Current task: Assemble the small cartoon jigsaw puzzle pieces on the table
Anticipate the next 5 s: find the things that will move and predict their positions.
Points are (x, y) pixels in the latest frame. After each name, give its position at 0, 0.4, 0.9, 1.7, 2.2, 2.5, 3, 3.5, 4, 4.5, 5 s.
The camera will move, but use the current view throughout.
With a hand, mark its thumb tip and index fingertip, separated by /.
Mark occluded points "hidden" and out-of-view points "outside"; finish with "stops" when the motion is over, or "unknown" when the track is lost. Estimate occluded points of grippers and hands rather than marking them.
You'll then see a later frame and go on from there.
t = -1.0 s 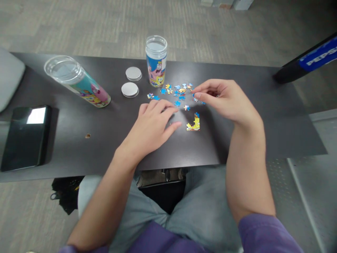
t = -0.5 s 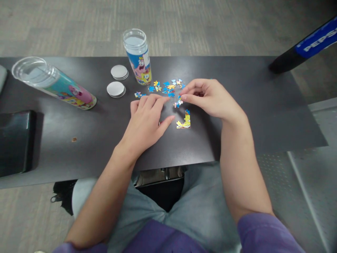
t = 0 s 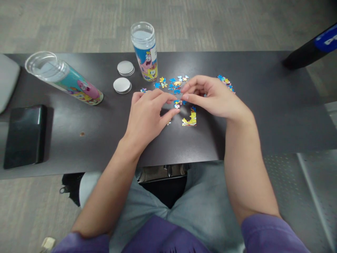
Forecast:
left hand: (177, 107)/(177, 103) (179, 103)/(176, 97) (179, 104)/(175, 96) (177, 98)/(177, 95) (152, 100)/(153, 100) (149, 101)/(153, 100) (151, 105)/(154, 107) (131, 38)/(128, 70) (139, 54)/(134, 80) (139, 52)/(135, 82) (147, 56)/(139, 81)
right hand: (179, 100)/(183, 96) (184, 104)/(184, 102) (183, 104)/(184, 102) (194, 91)/(198, 92) (201, 84)/(199, 84) (196, 74)/(193, 76) (195, 71)/(194, 75) (192, 75)/(190, 78) (185, 80)/(187, 82) (174, 83)/(173, 82) (178, 77)/(179, 80)

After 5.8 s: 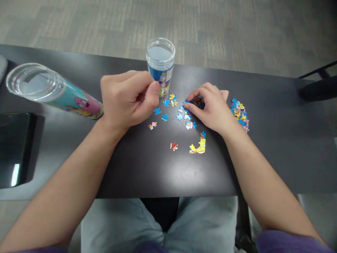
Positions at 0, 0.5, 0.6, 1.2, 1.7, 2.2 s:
left hand: (154, 83)/(146, 102) (159, 85)/(148, 98) (159, 89)/(149, 102) (146, 104)/(147, 102) (145, 110)/(147, 102) (146, 112)/(147, 106)
right hand: (183, 103)/(185, 103) (185, 97)/(186, 102) (184, 97)/(187, 103) (192, 98)/(192, 99) (196, 92)/(198, 93) (197, 93)/(198, 92)

